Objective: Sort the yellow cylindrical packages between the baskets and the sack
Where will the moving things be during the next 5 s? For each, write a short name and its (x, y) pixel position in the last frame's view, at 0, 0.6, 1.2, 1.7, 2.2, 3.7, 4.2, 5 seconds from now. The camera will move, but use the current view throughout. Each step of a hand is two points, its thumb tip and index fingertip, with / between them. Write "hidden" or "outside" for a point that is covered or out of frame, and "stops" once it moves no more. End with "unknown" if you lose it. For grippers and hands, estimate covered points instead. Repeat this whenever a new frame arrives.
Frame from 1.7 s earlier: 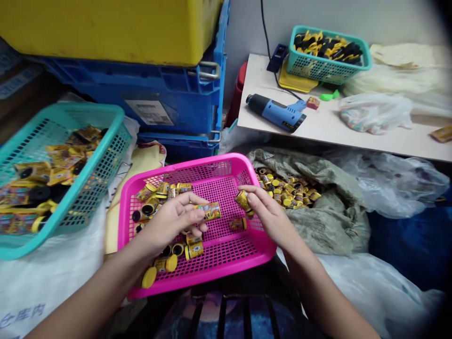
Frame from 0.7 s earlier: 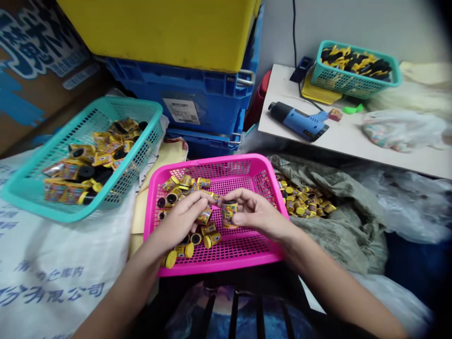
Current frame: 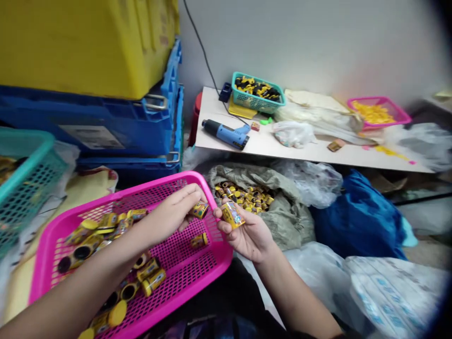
yellow cylindrical package: hidden hidden hidden (164, 233) (190, 238) hidden hidden hidden
yellow cylindrical package: hidden hidden hidden (197, 214) (206, 238) hidden hidden hidden
yellow cylindrical package: hidden hidden hidden hidden hidden (129, 238) (233, 191) hidden
left hand: (204, 192)/(199, 204) (159, 203)/(164, 211) unknown
right hand: (235, 206)/(221, 204) (229, 198)/(227, 191) unknown

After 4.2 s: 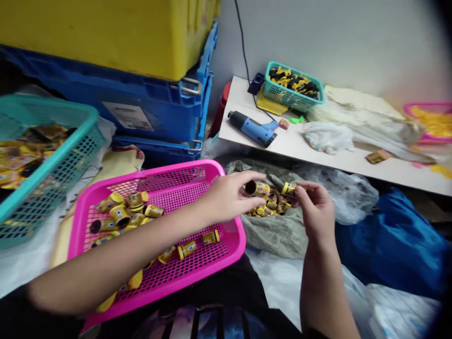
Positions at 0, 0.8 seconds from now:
left hand: (261, 203)/(263, 179) (137, 214)/(138, 201)
right hand: (294, 189)/(294, 186) (148, 220)/(151, 211)

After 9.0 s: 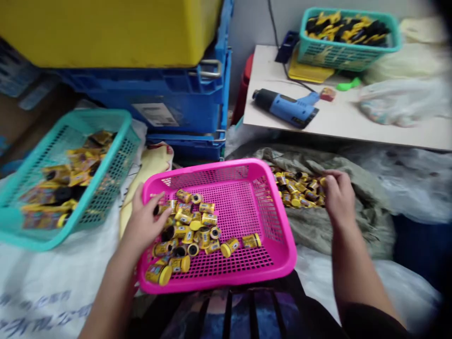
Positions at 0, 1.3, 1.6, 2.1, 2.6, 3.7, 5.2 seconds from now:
yellow cylindrical package: hidden (217, 200) (295, 182) (314, 196) hidden hidden hidden
yellow cylindrical package: hidden (262, 201) (329, 191) (348, 201) hidden hidden hidden
yellow cylindrical package: hidden hidden hidden hidden hidden (178, 215) (206, 209)
yellow cylindrical package: hidden hidden hidden hidden hidden (209, 214) (247, 195)
left hand: (168, 207)/(163, 196) (225, 205)/(227, 190) (296, 160)/(292, 180) (324, 197)/(311, 184) (332, 170)/(322, 149) (180, 227)/(185, 209) (204, 215)/(207, 202)
right hand: (320, 179)/(319, 175) (258, 210)/(256, 190) (348, 184)/(313, 171) (345, 212)/(343, 192) (360, 188)/(362, 177) (209, 217)/(203, 211) (250, 201)/(244, 190)

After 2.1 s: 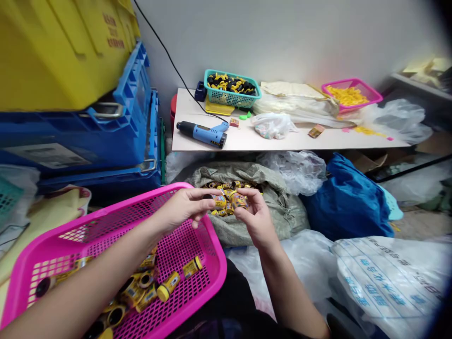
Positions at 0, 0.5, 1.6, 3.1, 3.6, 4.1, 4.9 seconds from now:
yellow cylindrical package: hidden hidden (79, 274) (118, 251) hidden hidden hidden
yellow cylindrical package: hidden hidden (124, 255) (159, 221) hidden hidden hidden
yellow cylindrical package: hidden hidden hidden hidden hidden (95, 245) (175, 206)
left hand: (219, 202)/(221, 193) (230, 179)/(226, 164) (79, 289)/(95, 261) (112, 259)/(121, 242) (199, 184)/(201, 177) (96, 253)/(103, 249) (176, 202)/(179, 198)
right hand: (233, 209)/(239, 194) (254, 187)/(260, 178) (121, 260)/(118, 255) (159, 225)/(158, 216) (246, 179)/(249, 175) (114, 292)/(82, 311) (214, 218)/(211, 208)

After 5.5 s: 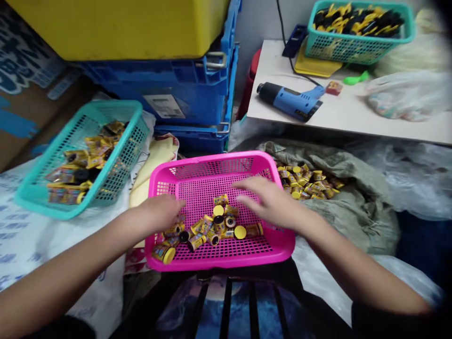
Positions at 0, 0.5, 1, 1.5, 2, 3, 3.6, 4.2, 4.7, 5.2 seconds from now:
yellow cylindrical package: (222, 201) (225, 204) (354, 169) hidden hidden hidden hidden hidden hidden hidden
yellow cylindrical package: hidden hidden hidden hidden (213, 204) (368, 172) hidden hidden hidden hidden
yellow cylindrical package: hidden hidden hidden hidden hidden hidden hidden (202, 195) (263, 182) hidden
yellow cylindrical package: hidden hidden hidden hidden hidden hidden hidden (236, 196) (317, 187) (356, 176)
left hand: (184, 214)/(186, 213) (191, 215)/(193, 217) (313, 175)/(313, 171) (211, 206)/(205, 209) (200, 207)/(202, 202) (322, 168)/(320, 148) (177, 231)/(184, 222) (202, 201)/(207, 180) (269, 190)/(261, 178) (224, 213)/(225, 205)
right hand: (239, 201)/(235, 193) (220, 208)/(214, 201) (360, 168)/(359, 166) (222, 217)/(216, 213) (212, 211)/(214, 203) (370, 171)/(364, 170) (207, 224)/(200, 219) (236, 200)/(228, 192) (317, 200)/(330, 191) (347, 182)/(359, 178)

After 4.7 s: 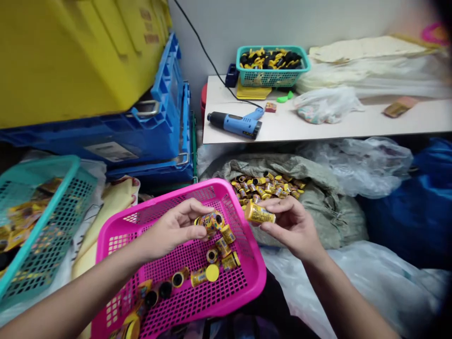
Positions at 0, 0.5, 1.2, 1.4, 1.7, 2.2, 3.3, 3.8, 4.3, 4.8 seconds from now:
yellow cylindrical package: (259, 214) (292, 192) (266, 200) (298, 191) hidden hidden hidden hidden hidden hidden
yellow cylindrical package: hidden hidden (186, 259) (230, 214) hidden hidden hidden hidden hidden hidden
yellow cylindrical package: hidden hidden hidden hidden hidden (160, 269) (254, 199) hidden hidden hidden
yellow cylindrical package: hidden hidden hidden hidden hidden hidden hidden hidden (155, 299) (157, 286)
left hand: (212, 233)/(209, 216) (186, 260)/(190, 247) (179, 276)/(192, 252) (227, 226)/(232, 205) (223, 210)/(227, 201) (158, 275)/(166, 267) (254, 209)/(253, 192) (174, 260)/(172, 264) (152, 299)/(155, 298) (158, 294)/(169, 280)
right hand: (262, 228)/(269, 217) (286, 200)/(296, 192) (271, 203)/(279, 201) (302, 186)/(301, 187) (283, 188)/(283, 181) (188, 268)/(191, 258) (298, 193)/(302, 186) (246, 206)/(245, 194) (177, 284)/(176, 275) (175, 273)/(173, 264)

